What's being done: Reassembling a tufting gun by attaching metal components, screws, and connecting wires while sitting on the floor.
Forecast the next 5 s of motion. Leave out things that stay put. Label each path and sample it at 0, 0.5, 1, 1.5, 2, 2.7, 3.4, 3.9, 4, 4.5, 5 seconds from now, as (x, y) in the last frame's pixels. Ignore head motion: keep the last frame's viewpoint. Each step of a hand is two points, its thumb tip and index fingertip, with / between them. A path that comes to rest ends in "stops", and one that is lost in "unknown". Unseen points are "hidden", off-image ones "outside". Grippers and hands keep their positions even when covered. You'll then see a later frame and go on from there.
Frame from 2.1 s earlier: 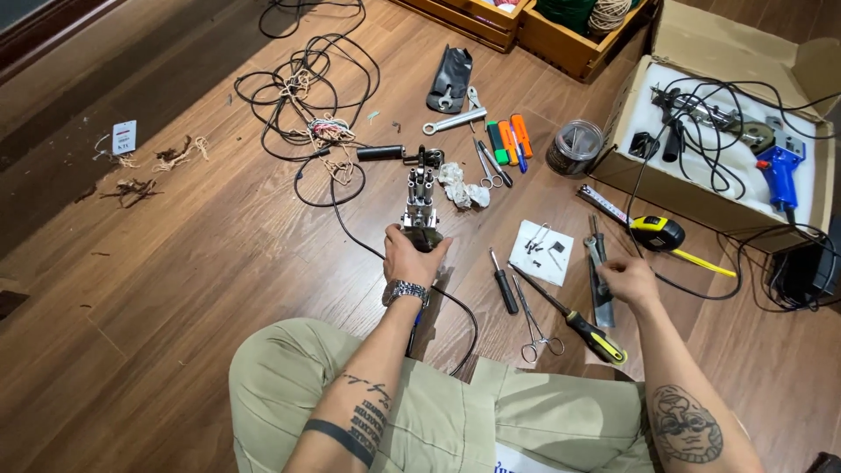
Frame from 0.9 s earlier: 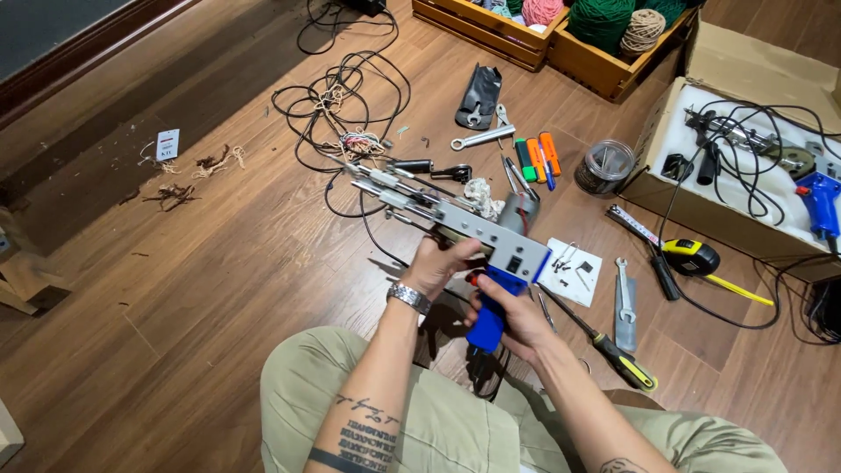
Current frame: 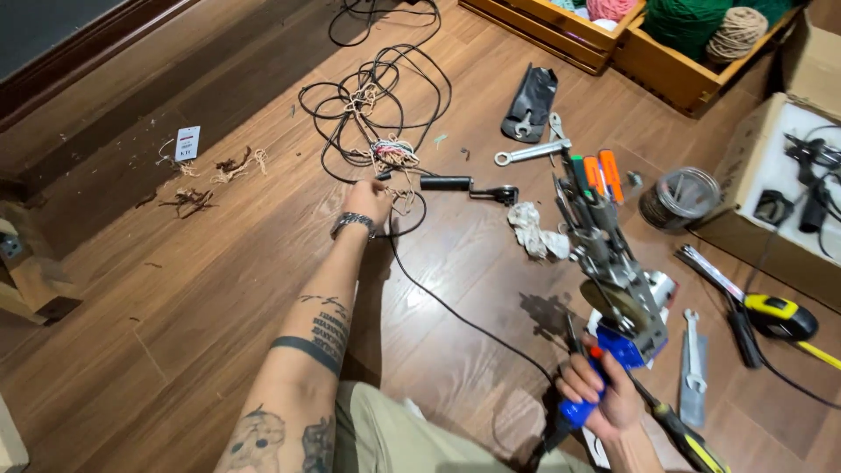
tufting gun with blue handle: (615, 292) (616, 285) (609, 286) (604, 283) (606, 281) (615, 284) (605, 284) (519, 177) (490, 152) (427, 135) (416, 139)
black tufting gun cord: (414, 282) (400, 280) (355, 303) (360, 302) (352, 311) (361, 320) (386, 325) (345, 311) (335, 315) (316, 327) (314, 330)
tangled black power adapter cable: (372, 105) (372, 105) (372, 105) (372, 105) (372, 105) (363, 105) (364, 110) (359, 97) (353, 102) (346, 122) (348, 130)
small metal scissor blade part: (572, 331) (570, 325) (567, 326) (566, 322) (569, 322) (568, 325) (569, 326) hidden hidden hidden (373, 213)
left hand: (392, 195)/(385, 188) (340, 212)/(334, 189) (308, 223)/(309, 221) (325, 221)/(324, 208) (316, 240)/(327, 230) (327, 192)/(340, 186) (418, 177)/(427, 174) (372, 117)/(374, 116) (364, 129)/(368, 119) (371, 185)/(381, 172) (334, 218)/(351, 188)
right hand: (602, 355)/(586, 346) (604, 348)/(586, 338) (598, 346)/(581, 337) (598, 349)/(577, 338) (600, 346)/(581, 335) (608, 350)/(589, 336) (593, 352)/(580, 341) (496, 252)/(490, 218) (463, 224)/(459, 189) (407, 189)/(406, 161) (386, 186)/(394, 170)

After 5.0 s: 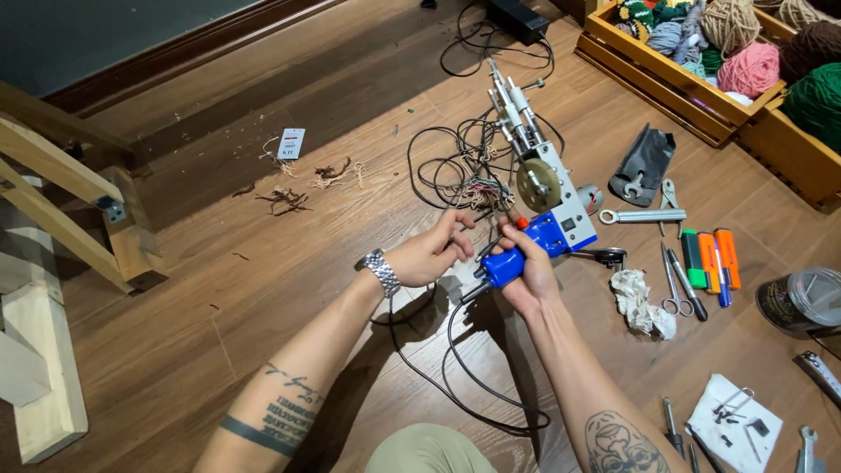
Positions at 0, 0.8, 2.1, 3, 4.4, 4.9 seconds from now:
tufting gun with blue handle: (547, 187) (549, 185) (538, 222) (688, 358) (708, 410) (720, 414)
small metal scissor blade part: (481, 252) (466, 249) (412, 245) (476, 240) stops
left hand: (449, 252)/(473, 225) (460, 265)/(452, 275) (407, 266)/(395, 243) (542, 410)/(544, 368) (520, 366)/(508, 339) (520, 366)/(507, 340)
right hand: (505, 228)/(512, 213) (495, 234)/(507, 213) (556, 253)/(528, 273) (675, 418)/(649, 414) (690, 467)/(670, 466) (696, 467)/(674, 461)

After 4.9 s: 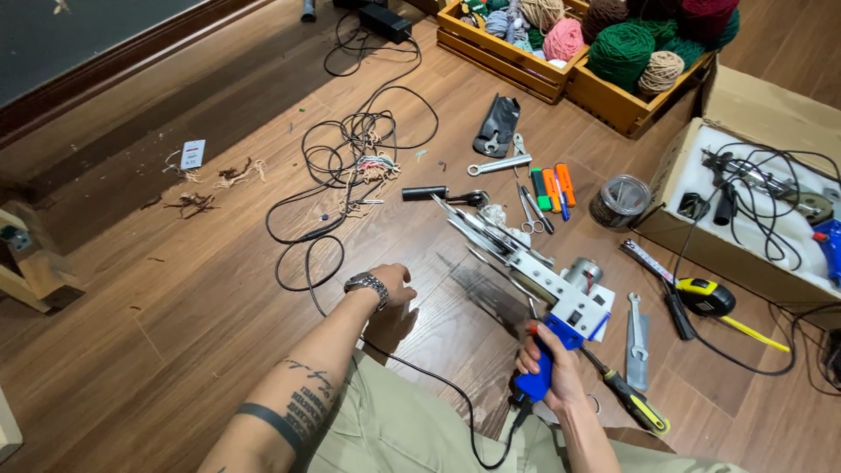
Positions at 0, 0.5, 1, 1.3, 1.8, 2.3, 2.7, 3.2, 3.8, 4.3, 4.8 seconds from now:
tufting gun with blue handle: (549, 286) (534, 274) (526, 261) (517, 250) (510, 256) (517, 263) (513, 269) stops
small metal scissor blade part: (369, 202) (369, 202) (369, 202) (369, 202) (369, 202) (375, 198) (379, 177) (446, 171) (459, 174) (464, 171) (466, 171)
left hand: (414, 294)/(406, 279) (416, 294)/(408, 279) (420, 290)/(412, 273) (420, 283)/(412, 268) (378, 228)/(375, 222) (349, 202)/(359, 203) (372, 183)/(372, 183) (431, 175)/(438, 164) (453, 182)/(454, 172) (450, 178)/(459, 162) (452, 172)/(462, 169)
right hand: (539, 328)/(527, 330) (567, 309)/(506, 311) (553, 303)/(496, 306) (547, 296)/(505, 306) (545, 302)/(505, 308) (550, 303)/(518, 313) (545, 308)/(515, 320) (543, 312)/(513, 324) stops

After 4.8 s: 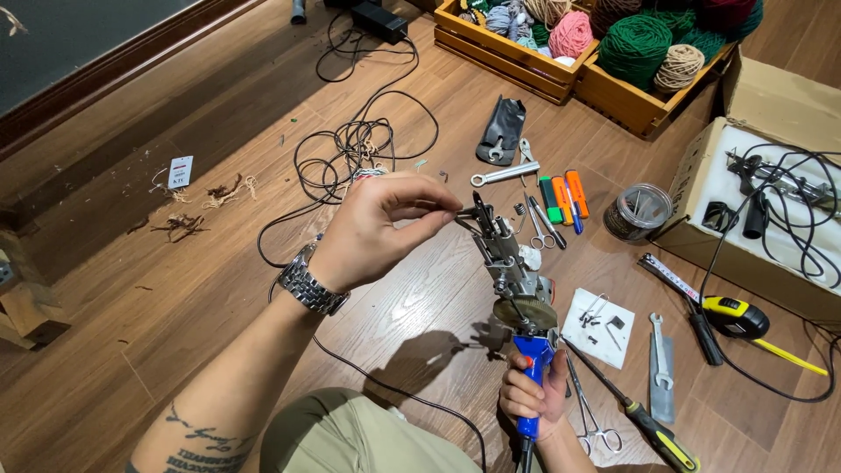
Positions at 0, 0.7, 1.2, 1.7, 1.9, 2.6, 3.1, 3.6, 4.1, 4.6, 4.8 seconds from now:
tufting gun with blue handle: (523, 302) (524, 301) (524, 301) (525, 302) (525, 302) (532, 299) (535, 299) (554, 297) (563, 297) (573, 299) (577, 299)
small metal scissor blade part: (467, 221) (469, 219) (475, 206) (478, 204) (479, 204) (493, 212) (487, 217) (483, 222) (453, 215) (453, 219) (456, 224)
left hand: (450, 216)/(461, 212) (461, 210)/(459, 201) (475, 196)/(473, 186) (480, 195)/(480, 185) (480, 195)/(480, 185) (489, 226)/(498, 201) (478, 233)/(484, 216) (475, 238)/(479, 223) (442, 219)/(443, 211) (440, 224)/(442, 220) (442, 229)/(443, 226)
right hand: (562, 353)/(525, 365) (564, 353)/(526, 365) (561, 353)/(525, 365) (563, 354)/(526, 365) (563, 353)/(527, 364) (568, 354)/(531, 364) (569, 357)/(529, 365) (575, 366)/(533, 365) (576, 373)/(535, 359) (578, 374)/(541, 361) (582, 375)/(543, 362)

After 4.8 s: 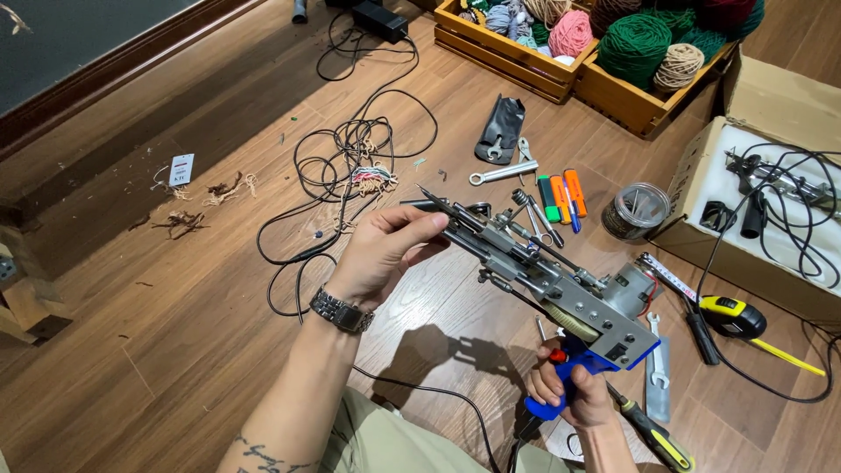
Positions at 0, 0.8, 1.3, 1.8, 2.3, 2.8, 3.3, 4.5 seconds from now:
tufting gun with blue handle: (574, 296) (564, 286) (563, 286) (555, 285) (549, 290) (547, 290) stops
left hand: (441, 225)/(441, 221) (406, 205)/(425, 199) (392, 218)/(420, 207) (425, 262)/(455, 260) (430, 283)/(456, 269) (397, 265)/(420, 247) (373, 256)/(400, 237) (368, 244)/(393, 233)
right hand: (578, 369)/(540, 357) (574, 359)/(543, 355) (613, 332)/(531, 342) (589, 347)/(535, 341) (568, 346)/(532, 349) stops

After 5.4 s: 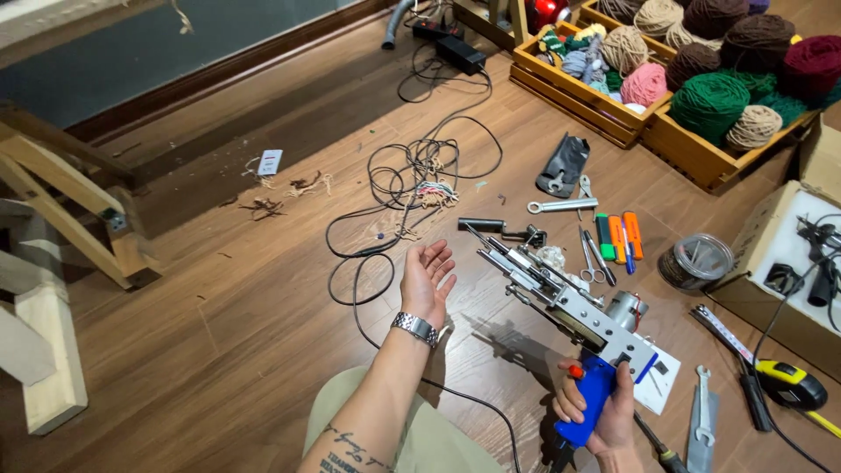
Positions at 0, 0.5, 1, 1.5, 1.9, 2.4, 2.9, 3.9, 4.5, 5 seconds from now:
tufting gun with blue handle: (589, 315) (587, 302) (557, 249) (475, 237) (420, 229) (411, 220) (400, 91) (489, 256) (473, 249) (480, 245)
black tufting gun cord: (364, 334) (364, 334) (364, 334) (364, 334) (364, 334) (364, 334) (425, 319) (304, 283) (260, 273) (260, 273)
left hand: (422, 246)/(444, 242) (290, 291)/(303, 292) (216, 430)/(185, 400) (197, 430)/(166, 401) (209, 424)/(178, 399) (222, 414)/(182, 390) (428, 279)/(427, 241) (318, 307)/(327, 292) (489, 265)/(457, 257) (488, 275)/(458, 245)
right hand: (623, 362)/(562, 367) (629, 356)/(567, 361) (615, 311)/(565, 325) unknown

